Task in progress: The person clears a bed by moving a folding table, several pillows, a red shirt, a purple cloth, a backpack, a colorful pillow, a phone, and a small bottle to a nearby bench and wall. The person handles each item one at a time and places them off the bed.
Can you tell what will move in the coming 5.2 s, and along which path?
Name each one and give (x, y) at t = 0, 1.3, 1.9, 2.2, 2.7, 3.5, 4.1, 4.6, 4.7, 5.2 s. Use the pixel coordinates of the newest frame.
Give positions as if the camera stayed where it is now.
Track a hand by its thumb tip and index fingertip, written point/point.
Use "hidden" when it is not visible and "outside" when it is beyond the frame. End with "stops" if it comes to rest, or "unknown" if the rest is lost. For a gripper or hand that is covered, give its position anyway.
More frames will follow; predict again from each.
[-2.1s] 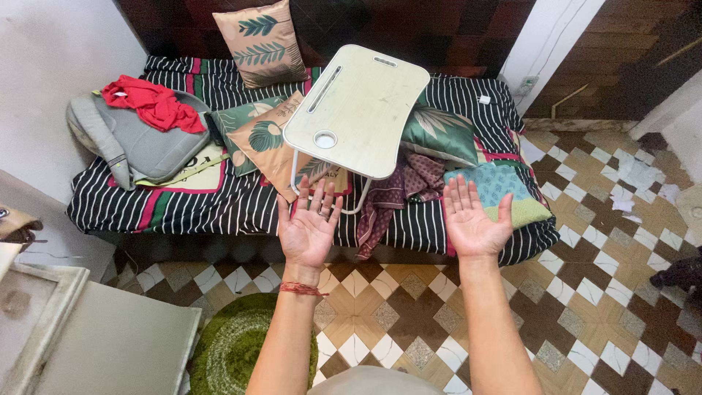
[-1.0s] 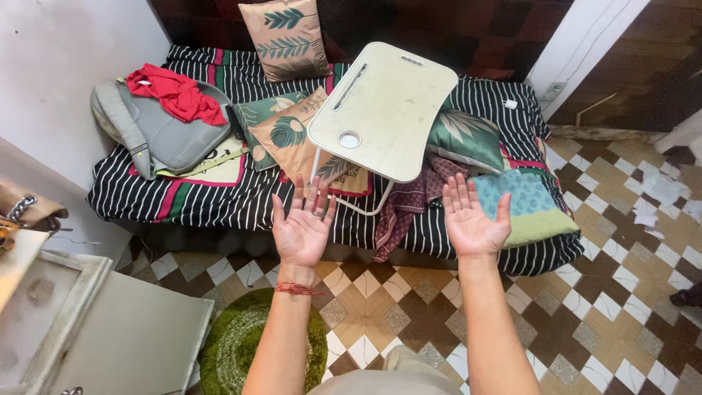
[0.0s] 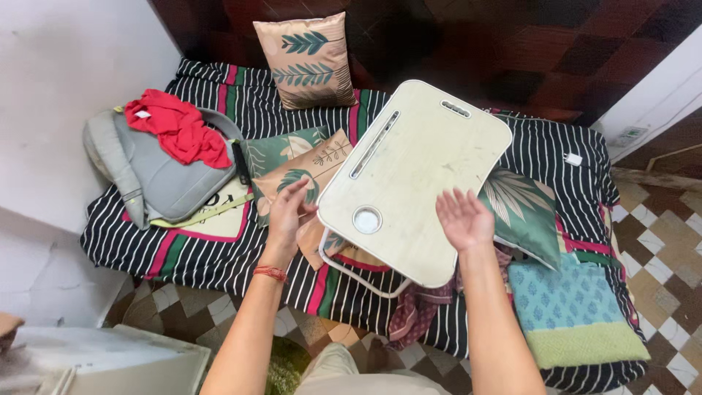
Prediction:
white folding lap table: (415, 181) (323, 138) (320, 153) (322, 144) (311, 147) (312, 203) (334, 195) (424, 195) (464, 209) (691, 372)
left hand: (301, 190)/(307, 183) (309, 138)/(303, 119) (316, 150)/(296, 134) (313, 164)/(297, 140) (294, 176)/(279, 152) (270, 263)/(261, 231) (254, 248)/(261, 216) (325, 228)/(335, 204) (350, 220)/(361, 198) outside
right hand: (472, 194)/(456, 192) (334, 217)/(343, 176) (339, 151)/(347, 139) (373, 83)/(372, 62) (388, 62)/(391, 59) (351, 106)/(361, 65) (391, 134)/(392, 108) (484, 152)/(508, 125) (516, 166)/(551, 136) outside

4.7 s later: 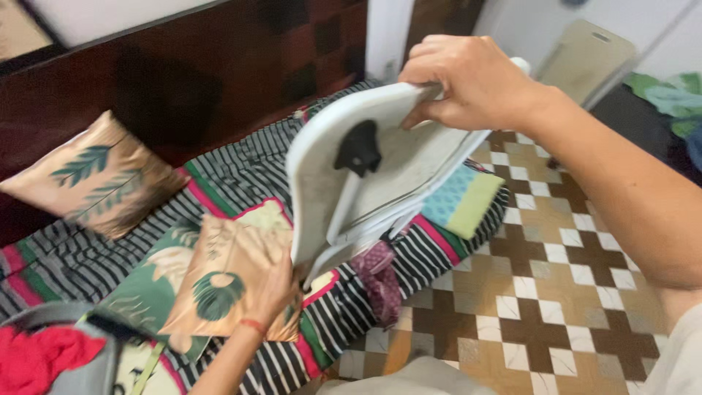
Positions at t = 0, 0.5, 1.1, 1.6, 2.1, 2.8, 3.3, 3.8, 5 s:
white folding lap table: (378, 184) (627, 155) outside outside outside (585, 36) (568, 67) (563, 69) (561, 67)
left hand: (300, 271)/(293, 246) (534, 109)/(512, 92) outside/(687, 40) outside outside outside/(549, 14) (553, 18)/(551, 36) (555, 16)/(553, 35) (536, 99)/(522, 101)
right hand: (407, 124)/(412, 92) (594, 127)/(597, 102) outside outside outside (579, 42)/(583, 45) (567, 72)/(565, 73) (569, 69)/(567, 67) (497, 74)/(485, 93)

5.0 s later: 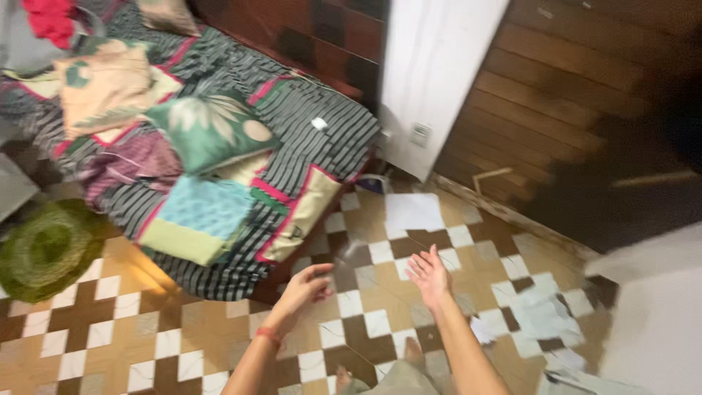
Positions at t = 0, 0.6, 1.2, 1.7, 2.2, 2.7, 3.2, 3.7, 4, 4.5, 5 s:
green pillow with large leaf print: (211, 132) (211, 132) (211, 132) (211, 132) (243, 142) (240, 139) (170, 144) (140, 271) (136, 372) outside outside
left hand: (327, 280)/(332, 268) (200, 241)/(207, 230) (113, 180)/(133, 175) (79, 143)/(104, 145) (100, 118)/(121, 122) (116, 124)/(132, 129) (127, 137)/(143, 144) (113, 224)/(139, 230) (105, 299)/(141, 299) (198, 380)/(228, 374) (321, 391)/(342, 376)
right hand: (435, 249)/(420, 253) (306, 182)/(292, 190) (258, 166)/(249, 170) (234, 164)/(236, 174) (245, 178)/(256, 204) (240, 163)/(250, 177) (170, 171)/(193, 172) (99, 328)/(134, 325) outside outside outside

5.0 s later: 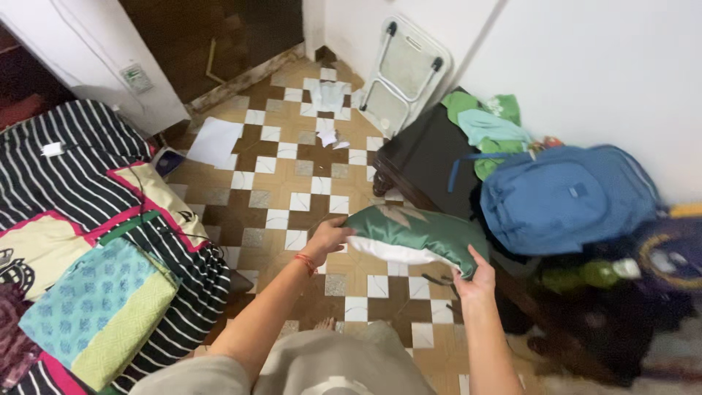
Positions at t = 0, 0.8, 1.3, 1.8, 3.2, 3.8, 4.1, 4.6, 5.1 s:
green pillow with large leaf print: (417, 235) (470, 158) (491, 162) stops
left hand: (353, 232)/(350, 222) (470, 200)/(459, 188) (388, 216)/(378, 204) (196, 340)/(189, 316) outside outside outside outside outside
right hand: (470, 246)/(467, 242) (490, 183)/(481, 178) (479, 161)/(461, 167) (346, 155)/(329, 165) outside outside outside outside outside

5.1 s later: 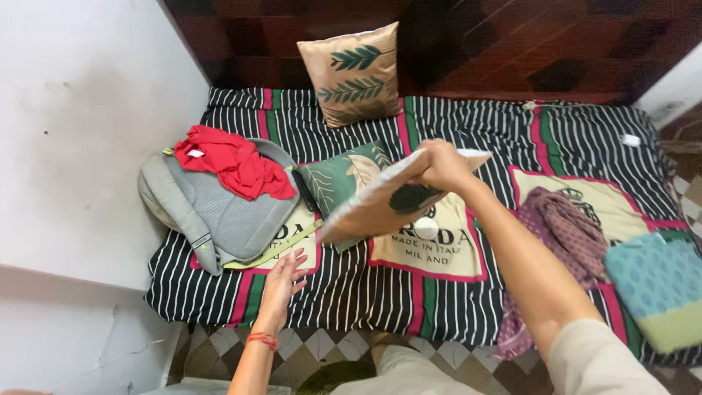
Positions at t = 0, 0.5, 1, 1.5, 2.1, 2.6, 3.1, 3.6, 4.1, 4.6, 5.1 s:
peach pillow with green flower print: (397, 200) (457, 260) outside outside outside outside outside outside outside stops
left hand: (291, 255)/(303, 252) (358, 278)/(344, 260) (584, 283)/(576, 276) outside outside outside outside outside outside outside outside
right hand: (411, 183)/(418, 161) (561, 233)/(567, 210) outside outside outside outside outside outside outside outside outside

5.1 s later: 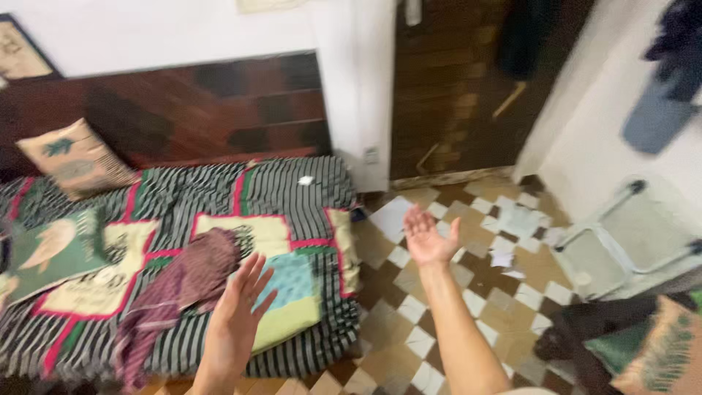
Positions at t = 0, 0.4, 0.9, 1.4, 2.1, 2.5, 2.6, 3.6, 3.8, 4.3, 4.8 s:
green pillow with moon print: (57, 250) (57, 250) (57, 250) (57, 250) (57, 250) (69, 254) (62, 250) outside outside (47, 268) (252, 244)
left hand: (231, 284)/(254, 260) (39, 312)/(82, 288) outside outside outside outside outside outside outside/(8, 255) (80, 261)/(101, 249) (247, 237)/(261, 228)
right hand: (460, 218)/(426, 211) (342, 203)/(320, 203) (216, 246)/(211, 247) (148, 236)/(145, 242) (105, 269)/(122, 285) (102, 287)/(105, 298) (97, 278)/(99, 287) outside/(18, 237) outside/(29, 258) (109, 298)/(142, 285) (330, 287)/(347, 290)

